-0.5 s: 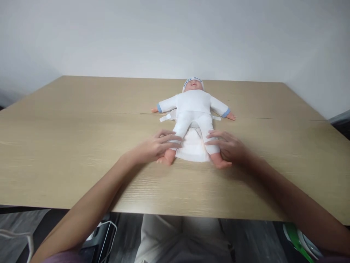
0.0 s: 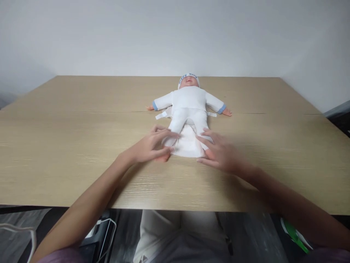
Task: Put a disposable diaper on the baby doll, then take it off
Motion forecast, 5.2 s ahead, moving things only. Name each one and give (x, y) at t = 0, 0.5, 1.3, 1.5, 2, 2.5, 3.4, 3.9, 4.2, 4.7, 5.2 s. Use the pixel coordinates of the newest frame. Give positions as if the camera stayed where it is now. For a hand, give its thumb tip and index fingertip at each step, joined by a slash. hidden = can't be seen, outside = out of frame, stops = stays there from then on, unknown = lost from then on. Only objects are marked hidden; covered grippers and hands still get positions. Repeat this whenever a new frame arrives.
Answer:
white disposable diaper: (188, 142) (189, 137) (188, 113) (188, 120) (193, 122) (192, 130) (193, 129) (192, 132) (192, 128) (191, 125) (183, 128)
left hand: (172, 150)/(180, 138) (173, 142)/(177, 140) unknown
right hand: (199, 159)/(195, 138) (205, 143)/(198, 138) (195, 98)/(196, 104) (196, 103)/(196, 110) (215, 121)/(217, 118) (214, 125)/(219, 124) (216, 112)/(221, 117) (205, 117)/(204, 113) (206, 130)/(201, 112) (209, 125)/(204, 114) (174, 122)/(181, 120)

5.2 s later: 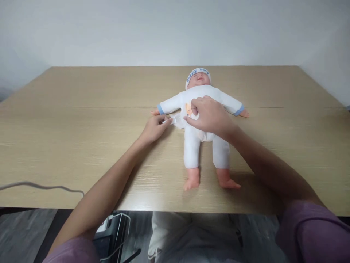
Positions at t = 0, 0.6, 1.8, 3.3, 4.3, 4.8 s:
white disposable diaper: (198, 126) (203, 128) (209, 125) (204, 122) stops
right hand: (187, 118)/(195, 116) (190, 112)/(200, 115) (213, 163)/(209, 161) (207, 147)/(204, 139) (211, 148)/(206, 140) (210, 150)/(206, 139)

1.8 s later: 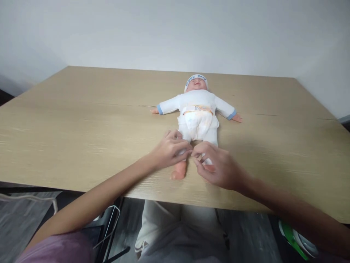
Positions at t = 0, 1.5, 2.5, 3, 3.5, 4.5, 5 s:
left hand: (190, 150)/(188, 151) (190, 136)/(186, 139) (190, 134)/(180, 131) (189, 133)/(181, 124) (190, 133)/(185, 129) (191, 132)/(187, 131) (191, 132)/(186, 132)
right hand: (199, 157)/(195, 155) (198, 145)/(197, 137) (201, 146)/(198, 138) (200, 147)/(198, 138) (199, 148)/(197, 138) (197, 146)/(201, 139) (199, 142)/(204, 139)

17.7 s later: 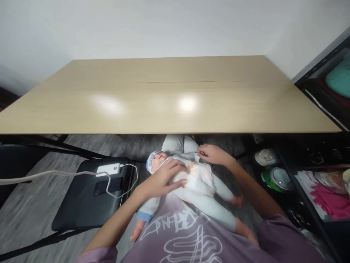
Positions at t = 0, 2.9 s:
white disposable diaper: (198, 181) (199, 150)
left hand: (186, 183)/(190, 175) (219, 204)/(221, 188)
right hand: (197, 155)/(200, 158) (200, 154)/(202, 148)

